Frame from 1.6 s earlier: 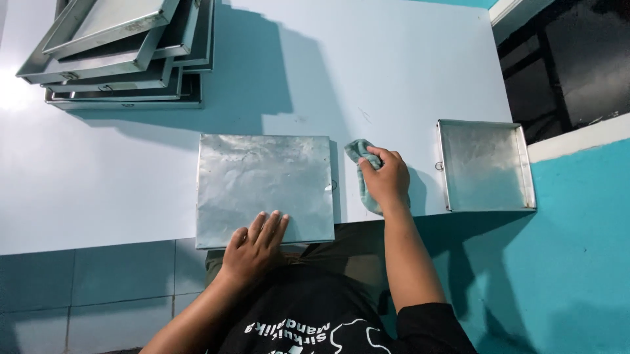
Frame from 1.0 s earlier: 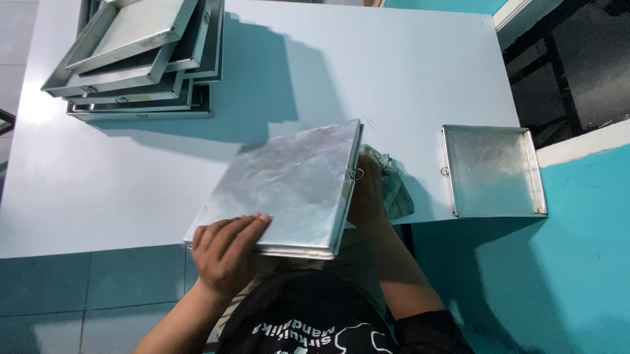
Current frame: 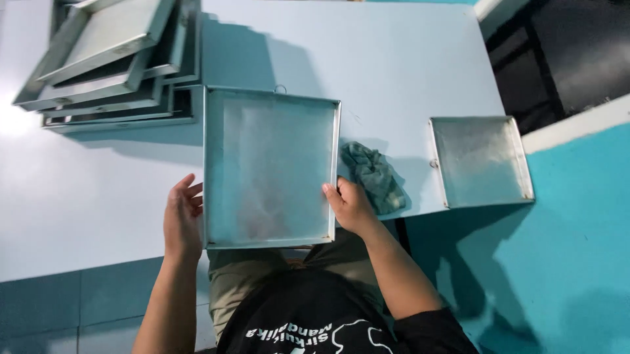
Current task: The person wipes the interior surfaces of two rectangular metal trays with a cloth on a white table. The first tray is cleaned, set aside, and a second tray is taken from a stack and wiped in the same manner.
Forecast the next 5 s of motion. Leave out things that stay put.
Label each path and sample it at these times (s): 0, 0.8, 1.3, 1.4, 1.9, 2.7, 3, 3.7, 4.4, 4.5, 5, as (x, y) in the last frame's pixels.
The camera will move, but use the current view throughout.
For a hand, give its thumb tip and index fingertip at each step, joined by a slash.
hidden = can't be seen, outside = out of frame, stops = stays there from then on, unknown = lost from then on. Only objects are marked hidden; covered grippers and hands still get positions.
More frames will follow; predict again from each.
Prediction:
rectangular metal tray: (271, 168) (450, 132) (509, 144) (511, 148) (489, 154) (485, 157) (492, 158) stops
smudged rectangular metal tray: (106, 33) (106, 33) (106, 33) (106, 33) (106, 33) (106, 33) (106, 33) (106, 33) (110, 24) (110, 24) (100, 8)
left hand: (169, 191)/(191, 178) (225, 208)/(221, 191) (232, 208)/(225, 192) (233, 209)/(226, 192) (233, 210)/(224, 193) (238, 212)/(229, 194) (238, 211)/(228, 195) (213, 194)/(202, 207) (147, 48)/(133, 42) (137, 44)/(134, 46) (153, 36)/(147, 44)
right hand: (324, 185)/(333, 201) (465, 183)/(458, 191) (564, 159)/(555, 167) (560, 160)/(558, 168) (531, 164)/(536, 167) (450, 196)/(454, 192) (464, 205)/(465, 201) (344, 185)/(357, 161) (344, 187)/(354, 164) stops

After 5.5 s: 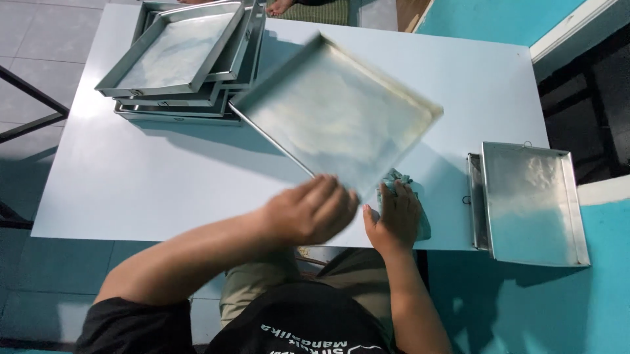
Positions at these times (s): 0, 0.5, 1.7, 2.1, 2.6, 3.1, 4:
green striped cloth: (406, 199) (406, 200) (386, 189) (386, 189) (393, 198) (364, 199) (343, 170)
smudged rectangular metal tray: (335, 116) (320, 175) (301, 174) stops
left hand: (350, 205)/(346, 200) (350, 235)/(352, 231) (350, 256)/(363, 252) (357, 261)/(373, 255) (282, 203)/(261, 217) (290, 216)/(282, 201) (287, 222)/(282, 220)
right hand: (366, 205)/(383, 185) (373, 203)/(383, 191) (374, 207)/(390, 182) (382, 207)/(384, 190) (387, 215)/(394, 208) (371, 210)/(379, 185) (345, 165)/(348, 146)

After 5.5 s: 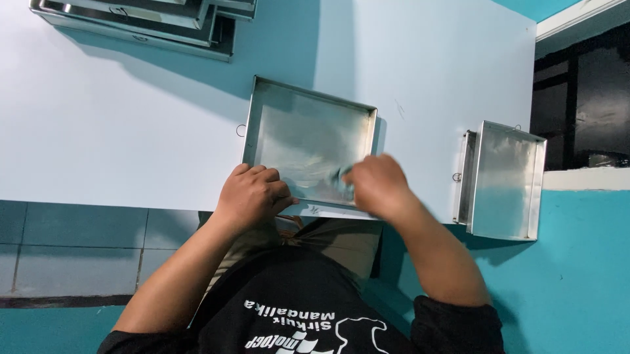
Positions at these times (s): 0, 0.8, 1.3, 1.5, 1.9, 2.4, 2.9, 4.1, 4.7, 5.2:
green striped cloth: (344, 180) (349, 147) (342, 187) (344, 176) (353, 128) (339, 191) (350, 125) (343, 127) (333, 175) (337, 121)
right hand: (360, 192)/(350, 188) (360, 138)/(360, 148) (349, 197)/(353, 191) (351, 177)/(354, 173) (361, 126)/(362, 123) (349, 198)/(349, 191) (358, 124)/(358, 122) (352, 132)/(346, 133) (344, 178)/(339, 176) (346, 125)/(340, 127)

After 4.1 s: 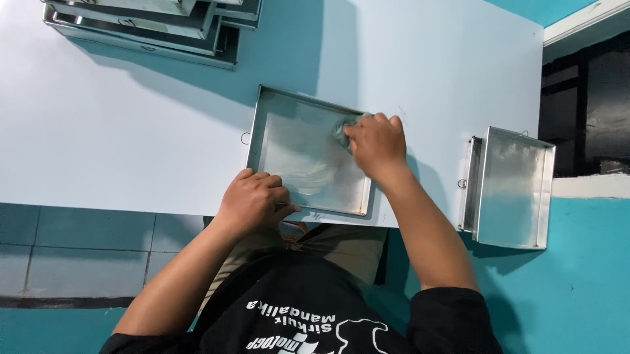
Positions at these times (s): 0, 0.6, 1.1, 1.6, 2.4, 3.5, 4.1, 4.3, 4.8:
green striped cloth: (346, 133) (336, 180) (340, 127) (335, 196) (354, 155) (354, 151) (348, 178) (360, 153) (345, 199)
right hand: (355, 138)/(350, 138) (347, 184)/(342, 181) (349, 131)/(344, 133) (345, 200)/(336, 200) (359, 152)/(355, 150) (361, 144)/(358, 149) (353, 175)/(354, 174) (359, 135)/(359, 135) (342, 186)/(349, 187)

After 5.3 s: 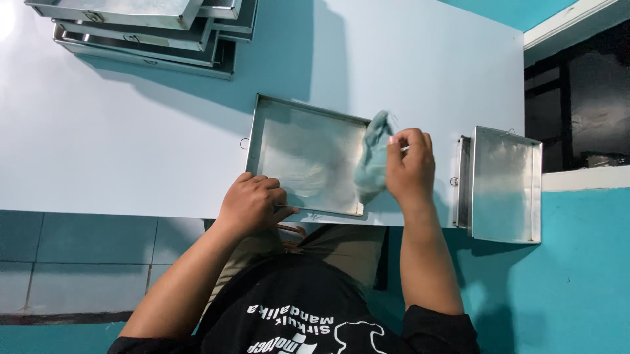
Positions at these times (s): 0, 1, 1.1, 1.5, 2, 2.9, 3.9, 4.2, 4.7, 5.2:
green striped cloth: (373, 159) (356, 170) (353, 181) (345, 156) (352, 180) (370, 143) (357, 145) (354, 181) (350, 136) (347, 180)
right hand: (393, 141)/(397, 143) (347, 187)/(342, 167) (347, 202)/(341, 183) (347, 156)/(345, 143) (349, 189)/(340, 177) (339, 150)/(333, 149) (346, 142)/(341, 144) (334, 189)/(329, 194) (355, 135)/(346, 128) (336, 198)/(331, 186)

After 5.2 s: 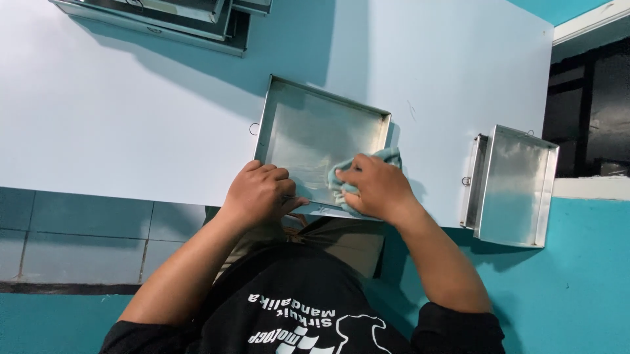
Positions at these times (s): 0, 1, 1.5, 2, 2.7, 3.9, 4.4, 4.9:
green striped cloth: (359, 175) (361, 159) (356, 182) (371, 131) (360, 154) (361, 139) (355, 120) (312, 95)
right hand: (346, 193)/(342, 180) (360, 152)/(363, 144) (347, 191)/(348, 184) (358, 126)/(366, 119) (353, 155)/(353, 144) (357, 140)/(355, 128) (342, 125)/(339, 115) (284, 101)/(278, 104)

